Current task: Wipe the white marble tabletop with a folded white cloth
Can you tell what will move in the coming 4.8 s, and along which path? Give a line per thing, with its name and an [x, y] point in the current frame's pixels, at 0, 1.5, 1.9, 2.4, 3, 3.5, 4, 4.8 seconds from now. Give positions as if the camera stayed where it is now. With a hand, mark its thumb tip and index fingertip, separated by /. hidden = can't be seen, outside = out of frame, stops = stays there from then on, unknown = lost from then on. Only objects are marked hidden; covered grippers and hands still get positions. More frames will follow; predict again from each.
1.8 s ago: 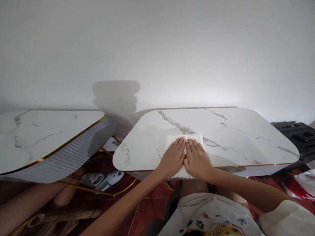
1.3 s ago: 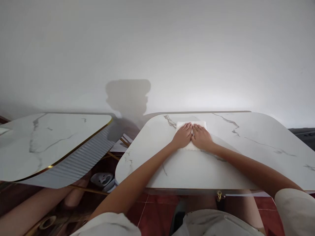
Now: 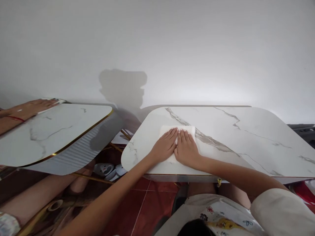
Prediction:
folded white cloth: [177, 143] [160, 113] [158, 114] [141, 140] [170, 151] [171, 118] [184, 110] [187, 152]
left hand: [176, 143]/[180, 131] [158, 111]/[162, 105] [157, 113]/[160, 108] [137, 142]/[142, 130] [169, 149]/[171, 136] [170, 117]/[172, 111] [184, 109]/[184, 104] [185, 151]/[187, 138]
right hand: [176, 146]/[179, 132] [158, 112]/[162, 105] [156, 115]/[161, 108] [135, 144]/[143, 131] [169, 153]/[171, 138] [170, 119]/[172, 112] [185, 109]/[185, 104] [187, 156]/[186, 140]

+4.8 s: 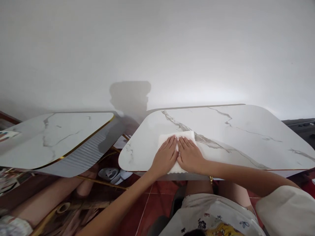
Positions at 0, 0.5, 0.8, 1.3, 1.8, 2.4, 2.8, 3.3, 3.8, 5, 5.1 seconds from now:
folded white cloth: [178, 151] [200, 140] [194, 121] [197, 111] [207, 121] [231, 153] [228, 131] [215, 111] [227, 111] [256, 129] [252, 124]
left hand: [176, 150]/[178, 137] [201, 139]/[201, 128] [195, 120]/[194, 113] [198, 109]/[198, 105] [207, 119]/[206, 113] [230, 155]/[227, 140] [226, 127]/[226, 120] [215, 109]/[215, 105] [228, 109]/[228, 104] [257, 125]/[253, 118] [253, 120]/[250, 114]
right hand: [178, 154]/[177, 140] [203, 142]/[200, 131] [196, 121]/[194, 115] [200, 110]/[197, 105] [209, 122]/[206, 115] [239, 156]/[227, 141] [232, 131]/[224, 122] [217, 110]/[214, 106] [231, 112]/[227, 106] [260, 128]/[252, 120] [256, 124]/[248, 116]

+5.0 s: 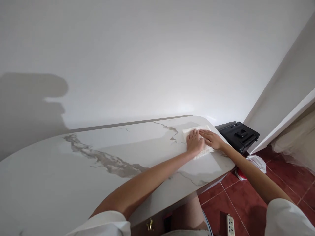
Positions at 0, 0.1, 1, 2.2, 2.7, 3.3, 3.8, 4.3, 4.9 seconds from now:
folded white cloth: [201, 141] [197, 136] [213, 133] [139, 192] outside [47, 148] [4, 182] outside [56, 178]
left hand: [201, 138]/[198, 130] [197, 133]/[195, 127] [215, 131]/[211, 124] [136, 186]/[143, 163] outside [41, 141]/[56, 132] [3, 175]/[27, 157] outside [41, 171]/[59, 155]
right hand: [204, 140]/[197, 132] [201, 136]/[194, 129] [216, 132]/[210, 126] [157, 201]/[139, 184] outside [46, 141]/[55, 132] outside/[14, 158] outside [43, 173]/[51, 160]

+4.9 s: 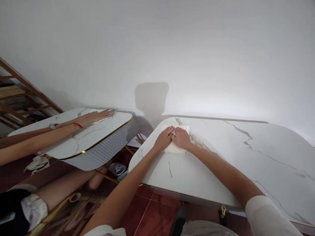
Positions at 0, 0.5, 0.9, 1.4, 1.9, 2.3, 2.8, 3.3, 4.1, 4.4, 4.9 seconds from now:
folded white cloth: [175, 139] [177, 123] [189, 122] [186, 141] [194, 175] [204, 146] [201, 125] [212, 125] [219, 178] [240, 182] [227, 142]
left hand: [172, 133]/[176, 127] [175, 119]/[179, 116] [186, 118]/[189, 115] [183, 137]/[188, 130] [190, 168]/[195, 153] [202, 141]/[205, 133] [200, 121]/[201, 118] [212, 122]/[213, 117] [217, 173]/[217, 158] [237, 176]/[238, 161] [226, 139]/[227, 132]
right hand: [173, 135]/[174, 128] [178, 120]/[177, 116] [189, 120]/[189, 115] [185, 139]/[188, 130] [194, 175]/[194, 157] [206, 144]/[203, 135] [202, 123]/[200, 117] [214, 124]/[213, 118] [224, 177]/[218, 161] [246, 180]/[242, 163] [230, 141]/[228, 133]

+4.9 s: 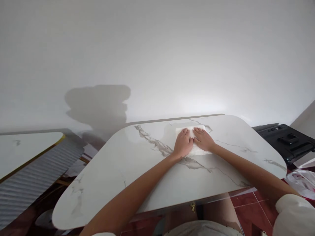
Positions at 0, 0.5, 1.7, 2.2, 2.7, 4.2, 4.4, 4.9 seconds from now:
folded white cloth: [192, 140] [192, 124] [216, 169] [223, 145] [204, 126] [254, 165] [262, 156] [241, 129]
left hand: [190, 138]/[191, 130] [190, 120]/[192, 117] [213, 172]/[212, 151] [223, 142]/[219, 134] [203, 123]/[204, 119] [255, 164]/[247, 149] [264, 154]/[254, 143] [245, 128]/[240, 121]
right hand: [194, 138]/[193, 130] [194, 121]/[193, 117] [220, 171]/[213, 155] [225, 143]/[219, 135] [207, 124]/[202, 119] [258, 163]/[249, 149] [264, 154]/[254, 143] [245, 127]/[238, 122]

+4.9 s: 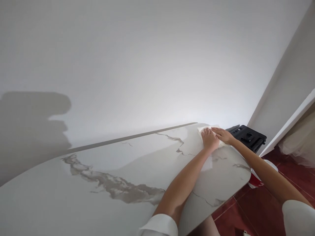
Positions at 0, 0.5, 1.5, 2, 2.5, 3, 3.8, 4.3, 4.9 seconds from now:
folded white cloth: [212, 137] [194, 129] [87, 157] [5, 202] outside outside [28, 186] [72, 164] [70, 192]
left hand: [215, 135]/[211, 129] [197, 127]/[195, 123] [81, 153]/[91, 147] unknown
right hand: [215, 134]/[209, 130] [198, 127]/[193, 123] [82, 156]/[91, 148] outside/[21, 181] unknown

